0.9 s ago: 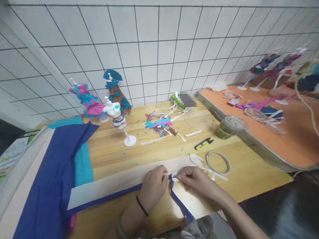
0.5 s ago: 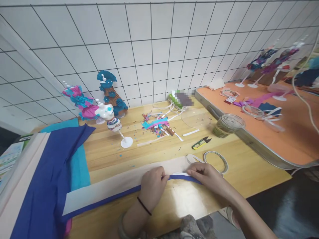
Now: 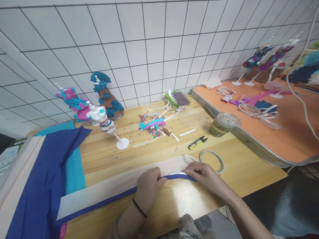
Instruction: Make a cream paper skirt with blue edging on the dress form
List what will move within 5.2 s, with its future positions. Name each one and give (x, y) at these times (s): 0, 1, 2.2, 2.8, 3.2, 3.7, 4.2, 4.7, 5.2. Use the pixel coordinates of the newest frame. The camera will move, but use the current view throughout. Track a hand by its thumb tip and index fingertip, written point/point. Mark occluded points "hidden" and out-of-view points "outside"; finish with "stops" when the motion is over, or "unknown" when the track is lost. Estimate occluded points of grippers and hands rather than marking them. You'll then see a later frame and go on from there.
white tape backing strip: (190, 159) (190, 162) (200, 161) (215, 161) (216, 161) (220, 157) stops
left hand: (164, 180)/(160, 181) (168, 183)/(169, 174) (165, 181)/(170, 184) (165, 180)/(170, 183) (165, 181)/(169, 183) (166, 180)/(170, 182) (167, 180)/(171, 182) (168, 181)/(172, 174) (168, 178)/(171, 175)
right hand: (185, 170)/(188, 180) (182, 186)/(181, 190) (208, 162)/(215, 173) (228, 154)/(229, 161) (234, 152)/(235, 159) (196, 178)/(193, 167) (188, 175)/(185, 176) (195, 167)/(196, 175) (196, 169)/(193, 166)

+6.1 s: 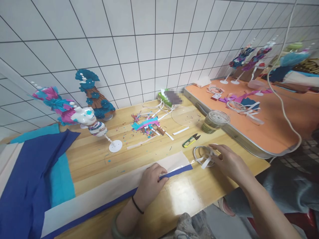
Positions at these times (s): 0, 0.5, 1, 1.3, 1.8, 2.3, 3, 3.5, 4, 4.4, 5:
long cream paper strip: (118, 183) (118, 183) (119, 183) (120, 184) (120, 185) (120, 184) (119, 187) (126, 185) (137, 176) (128, 186) (122, 188)
narrow blue paper edging strip: (121, 197) (121, 197) (122, 198) (124, 197) (123, 198) (120, 199) (118, 201) (120, 201) (134, 197) (130, 198) (126, 200)
white tape backing strip: (206, 160) (210, 151) stops
left hand: (165, 179)/(167, 176) (167, 180)/(169, 176) (169, 181)/(170, 172) (171, 179)/(172, 173) (160, 164)/(163, 164) (154, 161)/(152, 160) (154, 176)/(153, 162) (167, 176)/(172, 164) (141, 173)/(139, 159) (124, 187)/(113, 194) (107, 188)/(104, 178)
right hand: (212, 155)/(209, 148) (193, 169)/(192, 171) (191, 167)/(194, 173) (197, 171)/(197, 176) (193, 173)/(188, 165) (195, 175)/(191, 177) (192, 171)/(188, 164) (189, 171)/(185, 164) stops

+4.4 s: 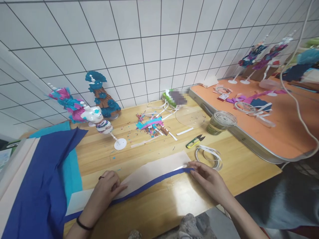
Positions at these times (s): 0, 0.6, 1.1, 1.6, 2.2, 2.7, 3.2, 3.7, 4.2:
long cream paper strip: (131, 183) (125, 184) (122, 184) (119, 183) stops
narrow blue paper edging strip: (132, 194) (128, 196) (125, 196) (122, 194) (122, 194) (117, 197) (120, 195) stops
left hand: (127, 183)/(117, 190) (111, 183)/(108, 174) (163, 166)/(165, 167) (161, 168)/(161, 170) (155, 168)/(160, 168) (164, 181)/(163, 175) (166, 186)/(165, 174) stops
right hand: (191, 170)/(187, 165) (191, 169)/(187, 164) (192, 169)/(188, 164) (189, 170)/(184, 167) (189, 179)/(186, 174) (187, 181)/(183, 178) (186, 192)/(178, 189) (189, 170)/(180, 166) (187, 167)/(182, 166)

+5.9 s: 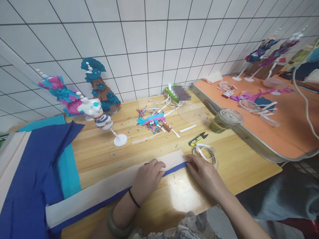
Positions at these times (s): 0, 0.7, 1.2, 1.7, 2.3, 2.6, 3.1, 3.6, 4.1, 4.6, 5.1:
white tape backing strip: (205, 154) (205, 154) (205, 154) (205, 154) (211, 154) (211, 152) (212, 151) (209, 162) stops
left hand: (163, 171)/(165, 169) (163, 171)/(166, 169) (166, 174)/(167, 165) (169, 172)/(167, 169) (178, 176)/(177, 173) (177, 173)/(177, 173) (176, 174)/(177, 174) (175, 174)/(178, 167) (165, 172)/(167, 170) (166, 173)/(166, 176) (168, 174)/(169, 176)
right hand: (190, 163)/(185, 160) (192, 165)/(187, 161) (196, 176)/(191, 172) (197, 175)/(193, 170) (200, 168)/(198, 170) (201, 167)/(200, 168) (208, 167)/(202, 163) (185, 171)/(181, 171) (186, 169)/(182, 169) (187, 165)/(184, 167) (187, 162)/(186, 167)

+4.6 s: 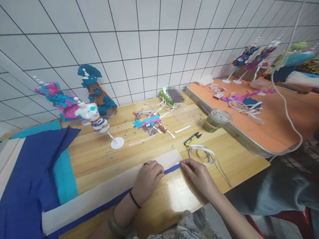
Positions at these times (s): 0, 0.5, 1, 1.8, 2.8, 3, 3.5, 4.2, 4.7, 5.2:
narrow blue paper edging strip: (117, 199) (117, 198) (117, 198) (117, 199) (116, 199) (116, 199) (116, 199) (106, 206) stops
left hand: (163, 173)/(163, 176) (165, 174)/(166, 176) (164, 172)/(167, 175) (163, 175)/(168, 174) (163, 175)/(169, 174) (163, 175)/(169, 173) (153, 182)/(154, 181) (133, 192)/(141, 185) (130, 193)/(140, 186) (129, 196)/(140, 186)
right hand: (183, 163)/(180, 166) (183, 161)/(182, 167) (183, 160)/(184, 167) (183, 160)/(183, 165) (188, 161)/(187, 163) (181, 178)/(176, 170) (173, 182)/(169, 171) (170, 182)/(167, 171) (167, 185)/(164, 173) (168, 182)/(166, 172)

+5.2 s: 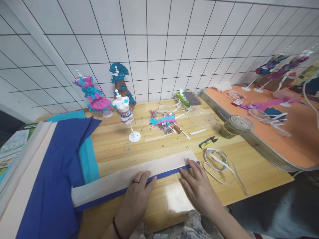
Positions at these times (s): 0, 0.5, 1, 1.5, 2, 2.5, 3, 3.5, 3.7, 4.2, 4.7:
narrow blue paper edging strip: (125, 191) (124, 191) (135, 187) stops
left hand: (145, 185)/(155, 179) (150, 183)/(155, 181) (168, 176)/(167, 175) (165, 173)/(165, 177) (165, 175)/(165, 177) (166, 178)/(166, 177) (164, 181)/(167, 175) (177, 176)/(180, 170) (178, 175)/(182, 167) stops
right hand: (184, 179)/(181, 169) (186, 174)/(182, 168) (177, 172)/(174, 168) (179, 169)/(175, 167) (184, 172)/(178, 167) (185, 172)/(179, 167) (193, 168)/(187, 162) (192, 167)/(187, 163) (192, 166)/(187, 163) (197, 167)/(191, 163) (202, 168)/(194, 161)

